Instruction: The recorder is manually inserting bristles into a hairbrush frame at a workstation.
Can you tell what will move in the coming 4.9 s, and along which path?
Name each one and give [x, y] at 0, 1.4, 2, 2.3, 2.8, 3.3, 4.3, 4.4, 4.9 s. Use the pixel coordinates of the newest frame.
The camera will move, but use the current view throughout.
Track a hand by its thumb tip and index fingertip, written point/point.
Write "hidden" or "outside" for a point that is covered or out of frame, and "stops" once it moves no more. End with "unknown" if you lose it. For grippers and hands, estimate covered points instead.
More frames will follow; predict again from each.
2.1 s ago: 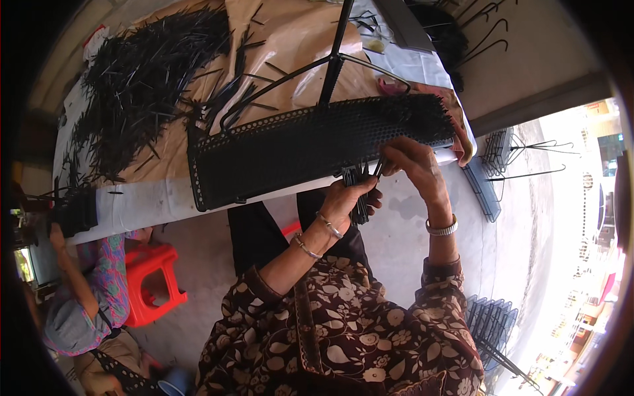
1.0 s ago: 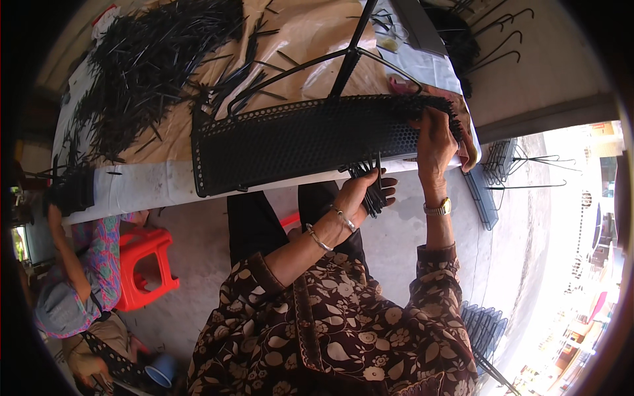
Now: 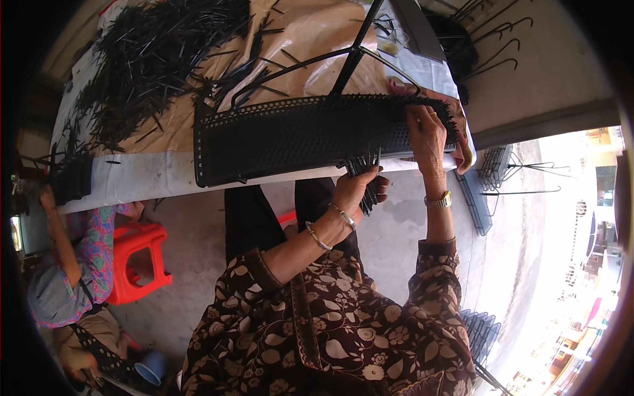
left hand: [375, 167]/[379, 170] [370, 154]/[376, 161] [370, 164]/[375, 167] stops
right hand: [410, 113]/[409, 109] [386, 149]/[382, 150] [407, 95]/[410, 93] [406, 95]/[409, 92] [396, 94]/[396, 88] [396, 93]/[396, 87] [385, 137]/[383, 130] [382, 147]/[378, 144] [385, 143]/[381, 144]

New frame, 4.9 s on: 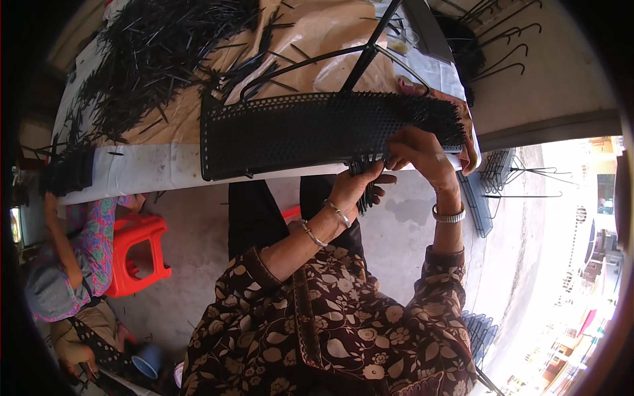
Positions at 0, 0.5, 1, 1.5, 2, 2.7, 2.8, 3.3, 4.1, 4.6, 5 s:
right hand: [394, 143]/[390, 143] [424, 106]/[425, 104] [421, 106]/[423, 102] [406, 107]/[407, 101] [407, 101]/[411, 96] [417, 129]/[416, 128] [434, 115]/[434, 114] [411, 115]/[413, 105] [434, 112]/[437, 111] [427, 113]/[429, 113] [413, 113]/[416, 109]

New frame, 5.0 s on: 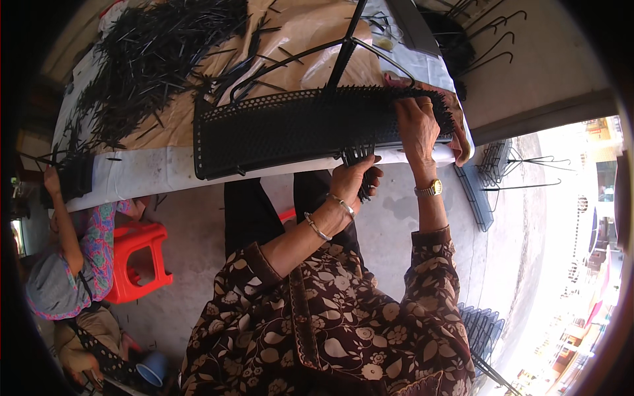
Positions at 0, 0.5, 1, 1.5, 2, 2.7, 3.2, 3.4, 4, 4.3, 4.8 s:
right hand: [399, 104]/[402, 100] [388, 125]/[387, 124] [387, 84]/[392, 83] [383, 103]/[384, 96] [401, 85]/[404, 82] [382, 89]/[385, 85] [374, 129]/[378, 128] [398, 104]/[404, 103] [399, 87]/[404, 86] [391, 92]/[395, 87] [386, 96]/[390, 90]

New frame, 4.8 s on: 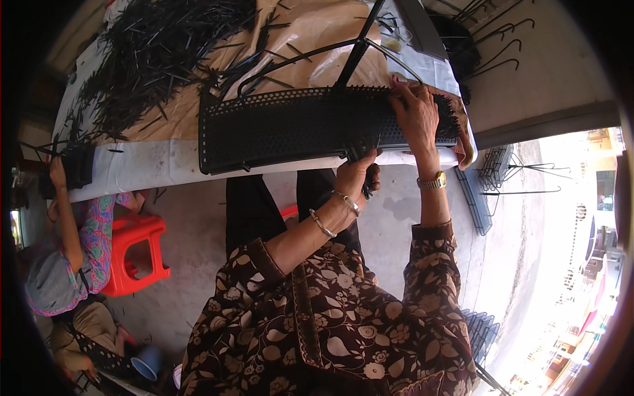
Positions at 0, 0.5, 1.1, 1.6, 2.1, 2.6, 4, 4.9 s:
left hand: [374, 149]/[380, 154] [374, 148]/[381, 154] [375, 153]/[379, 159] [377, 154]/[381, 159] [374, 153]/[378, 157] [372, 152]/[378, 156] [381, 160]/[386, 164] [375, 153]/[379, 157]
right hand: [394, 98]/[398, 92] [399, 119]/[396, 111] [414, 94]/[418, 95] [396, 96]/[403, 93] [399, 126]/[400, 126] [417, 98]/[421, 96] [398, 106]/[398, 101] [406, 104]/[409, 98]

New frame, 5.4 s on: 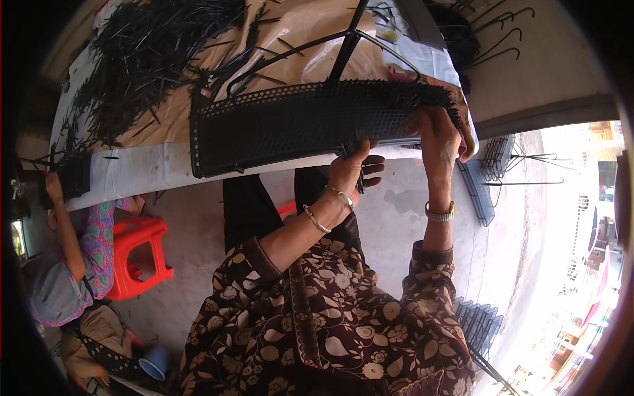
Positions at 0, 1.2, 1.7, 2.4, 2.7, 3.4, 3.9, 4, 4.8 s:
bundle of black bristles: [356, 158] [360, 161] [360, 162] [370, 176] [365, 168] stops
left hand: [370, 140]/[377, 149] [369, 149]/[375, 154] [369, 152]/[376, 156] [387, 168]/[391, 168] [384, 154]/[390, 160] [378, 151]/[386, 158] stops
right hand: [417, 115]/[414, 114] [408, 101]/[407, 96] [405, 112]/[407, 101] [400, 150]/[396, 149] [434, 132]/[434, 128] [447, 105]/[451, 100] [439, 107]/[439, 102] [430, 107]/[430, 103] [458, 119]/[458, 112]

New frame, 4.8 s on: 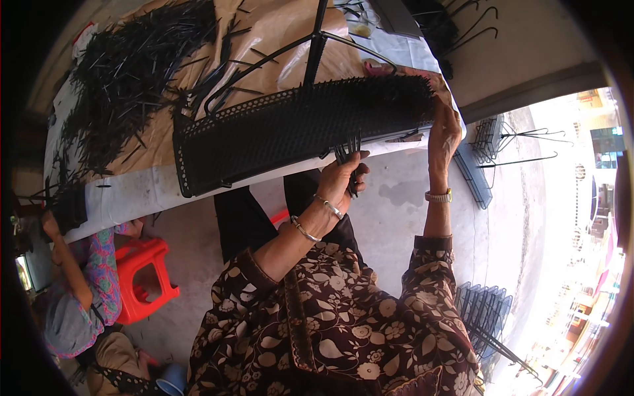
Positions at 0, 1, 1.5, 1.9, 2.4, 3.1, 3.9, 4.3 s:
left hand: [358, 151]/[368, 156] [372, 159]/[381, 164] [367, 152]/[375, 158] [354, 149]/[364, 153] [356, 151]/[365, 156] [359, 152]/[368, 156] [368, 153]/[373, 163] [355, 148]/[366, 156]
right hand: [439, 106]/[439, 98] [391, 142]/[389, 137] [406, 138]/[404, 137] [427, 101]/[430, 97] [423, 98]/[424, 94] [407, 100]/[412, 94] [399, 141]/[397, 142] [439, 107]/[439, 101]

